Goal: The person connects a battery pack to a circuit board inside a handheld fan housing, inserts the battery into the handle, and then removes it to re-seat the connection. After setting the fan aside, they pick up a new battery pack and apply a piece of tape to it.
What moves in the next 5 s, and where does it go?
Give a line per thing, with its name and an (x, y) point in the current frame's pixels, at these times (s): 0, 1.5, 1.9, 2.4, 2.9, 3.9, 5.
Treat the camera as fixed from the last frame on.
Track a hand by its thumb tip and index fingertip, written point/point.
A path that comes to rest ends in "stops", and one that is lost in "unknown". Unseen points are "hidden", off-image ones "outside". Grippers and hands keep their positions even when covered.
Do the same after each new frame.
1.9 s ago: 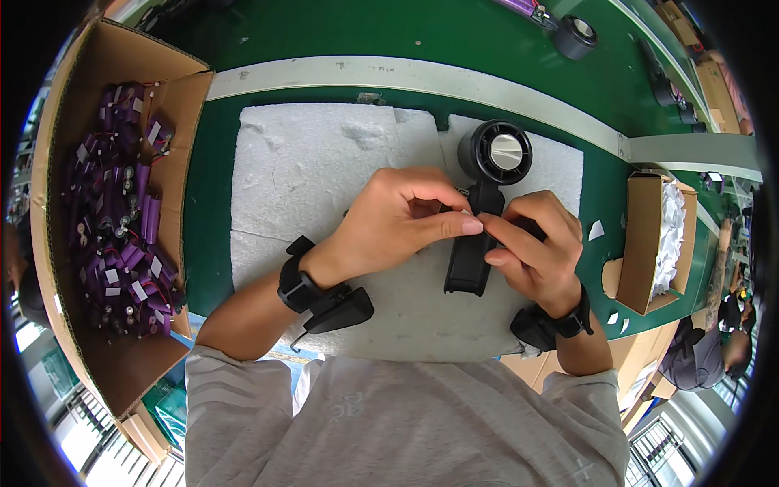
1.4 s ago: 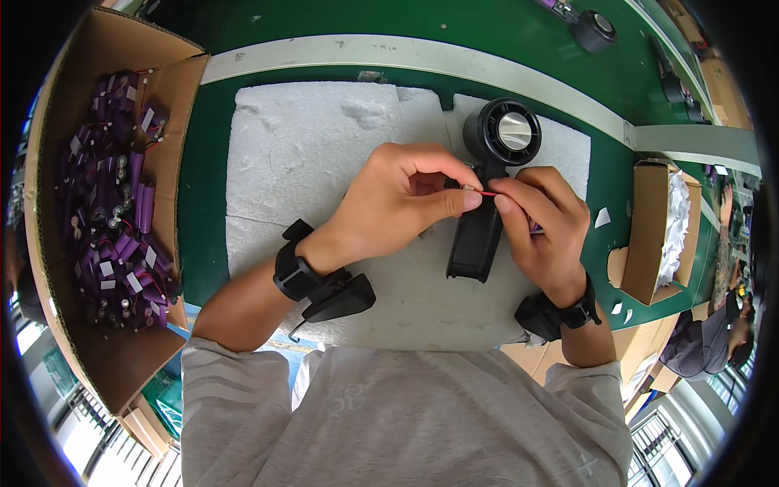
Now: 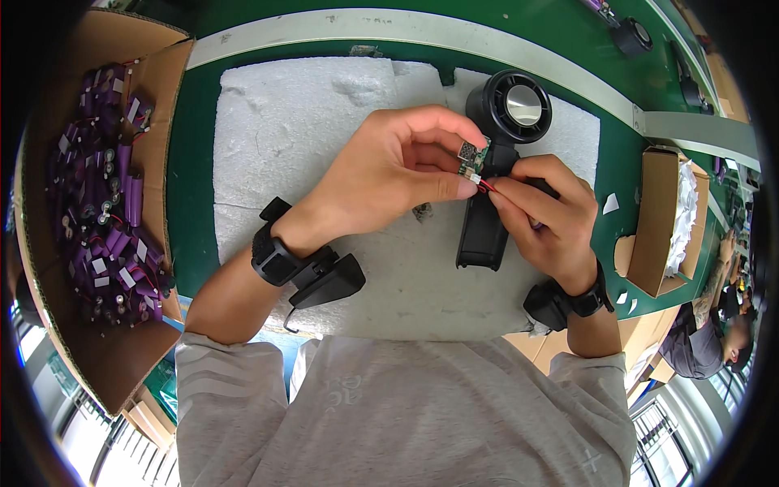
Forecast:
purple battery pack: (537, 224) hidden hidden (521, 220) (531, 210) (531, 215) (537, 217)
small green circuit board: (472, 159) (476, 161) (482, 171) (484, 186) (490, 173) (493, 181) (484, 188)
left hand: (467, 192)/(483, 147) (460, 191)/(484, 148) (456, 189)/(504, 157) (457, 195)/(496, 169) (458, 188)/(490, 160) (460, 191)/(484, 177) (467, 206)/(489, 165)
right hand: (498, 195)/(498, 183) (495, 200)/(494, 185) (497, 203)/(499, 188) (485, 201)/(498, 166) (490, 190)/(509, 159) (485, 194)/(500, 164) (494, 197)/(505, 181)

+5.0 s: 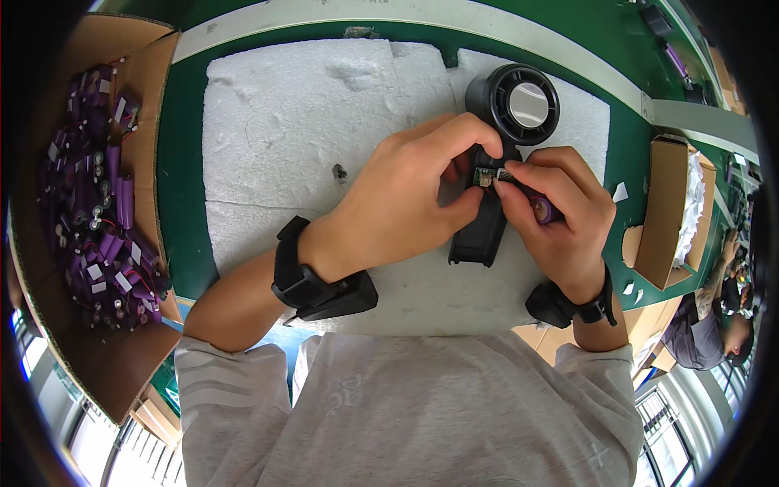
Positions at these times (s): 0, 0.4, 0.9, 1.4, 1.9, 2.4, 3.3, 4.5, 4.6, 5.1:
black handheld fan housing: (499, 158) (497, 154) (500, 154) (502, 154) (493, 170) (491, 135) (481, 133) (501, 134) (498, 134) (490, 132)
purple battery pack: (545, 207) (543, 207) (543, 212) (550, 202) (527, 218) (536, 192) stops
small green circuit board: (492, 177) (492, 173) (492, 174) (492, 182) (492, 189) (490, 154) (479, 152) (501, 147) (497, 146) (489, 144)
black handheld fan housing: outside outside outside outside outside outside outside (642, 143) stops
right hand: (501, 186)/(514, 170) (502, 184)/(513, 162) (500, 181)/(513, 168) (506, 178)/(525, 166) (512, 230)/(533, 200) outside unknown

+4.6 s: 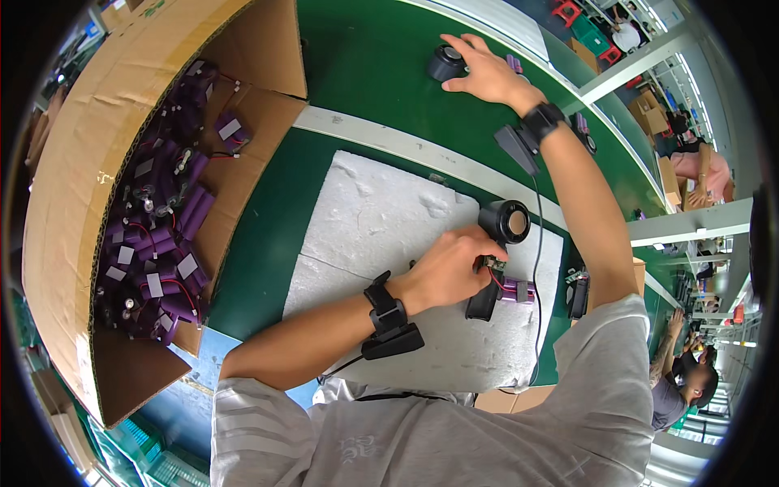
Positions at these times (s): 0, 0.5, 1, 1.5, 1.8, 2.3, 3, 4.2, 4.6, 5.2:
black handheld fan housing: (494, 256) (489, 254) (485, 253) (482, 253) (479, 251) (476, 254) (476, 257) (482, 262) stops
purple battery pack: (517, 291) (517, 291) (517, 291) (517, 291) (510, 290) (523, 306) (497, 309) (487, 293) stops
black handheld fan housing: (455, 65) (455, 65) (526, 143) (567, 263) stops
left hand: (480, 270)/(502, 257) (477, 270)/(499, 256) (475, 270)/(498, 259) (468, 269)/(494, 256) (465, 268)/(491, 253) (466, 275)/(491, 253) (470, 279)/(494, 255) (470, 277)/(492, 256) (470, 290)/(493, 256) (472, 290)/(496, 255)
right hand: (453, 81)/(449, 48) (463, 83)/(458, 55) (538, 182)/(543, 163) (561, 304)/(567, 281) (498, 306)/(503, 271) (528, 342)/(510, 280) (493, 344)/(498, 283) (484, 334)/(490, 296) (483, 329)/(501, 309) (479, 328)/(509, 315)

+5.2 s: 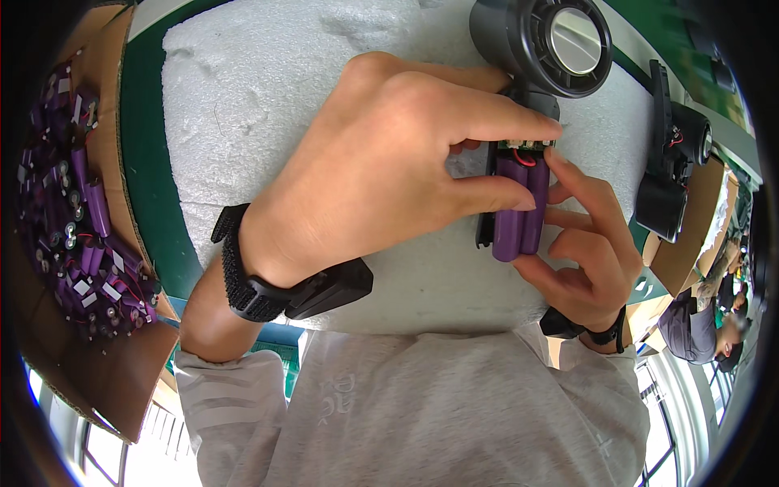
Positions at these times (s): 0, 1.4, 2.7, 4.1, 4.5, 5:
black handheld fan housing: (528, 118) (515, 98) hidden hidden hidden hidden
purple battery pack: (520, 207) (507, 193) hidden hidden hidden hidden
small green circuit board: (526, 144) (515, 127) hidden hidden hidden hidden
black handheld fan housing: (662, 158) (662, 158) (646, 149) (656, 164) stops
purple battery pack: hidden hidden hidden (581, 171) (616, 194) (577, 160)
left hand: (493, 189)/(544, 127) (501, 175)/(540, 111) (112, 73)/(93, 71) unknown
right hand: (508, 245)/(560, 243) (501, 219)/(514, 154) (628, 125)/(652, 91) (533, 193)/(542, 139) (586, 177)/(584, 132) (534, 169)/(567, 143)

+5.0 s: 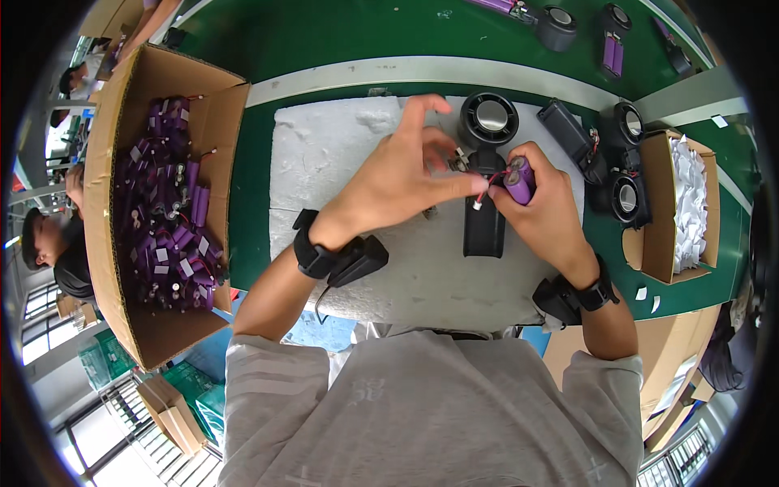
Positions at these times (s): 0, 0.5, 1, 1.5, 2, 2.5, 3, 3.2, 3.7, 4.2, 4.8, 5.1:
purple battery pack: (520, 180) (509, 225) (509, 222) (507, 225) (503, 230) (502, 225) (534, 202) (534, 203) (522, 229) (521, 227) stops
small green circuit board: (460, 159) (449, 201) (464, 205) (454, 203) (463, 206) (457, 205) (459, 207) (460, 205) (454, 201) (453, 203) (459, 197) (460, 192)
left hand: (481, 176)/(458, 138) (458, 208)/(468, 194) (461, 212)/(472, 198) (449, 215)/(469, 197) (459, 220)/(468, 209) (461, 218)/(460, 210) (465, 220)/(470, 210) (468, 218)/(472, 205) (467, 214)/(468, 198) (461, 215)/(466, 197) (452, 218)/(474, 191) (454, 216)/(470, 183)
right hand: (491, 194)/(508, 171) (487, 205)/(495, 195) (483, 211)/(487, 198) (491, 221)/(483, 204) (490, 220)/(482, 205) (481, 217)/(478, 197) (493, 212)/(505, 182) (494, 213)/(509, 185) (488, 219)/(489, 208) stops

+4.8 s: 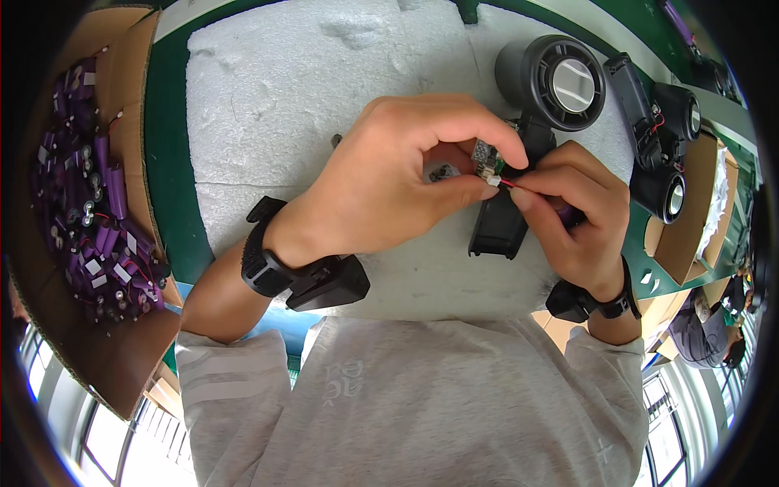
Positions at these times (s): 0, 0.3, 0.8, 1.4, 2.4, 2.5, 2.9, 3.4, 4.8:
purple battery pack: (567, 213) (568, 208) (567, 202) (561, 226) (564, 200) (564, 197) (564, 198) (573, 193) (574, 201)
small green circuit board: (488, 159) (491, 154) (501, 149) (511, 159) (526, 163) (527, 163) (527, 168) (525, 155) (520, 153)
left hand: (472, 187)/(516, 159) (476, 187)/(511, 144) (479, 187)/(509, 144) (471, 175)/(525, 147) (474, 167)/(515, 151) (473, 170)/(513, 154) (470, 171)/(508, 160) (487, 173)/(526, 137) (487, 170)/(522, 134)
right hand: (515, 193)/(519, 185) (520, 188)/(524, 182) (523, 184)/(530, 182) (517, 191)/(523, 185) (513, 175)/(539, 134) (511, 177)/(534, 136) (510, 180)/(528, 140) (525, 169)/(542, 138) (534, 165)/(541, 144)

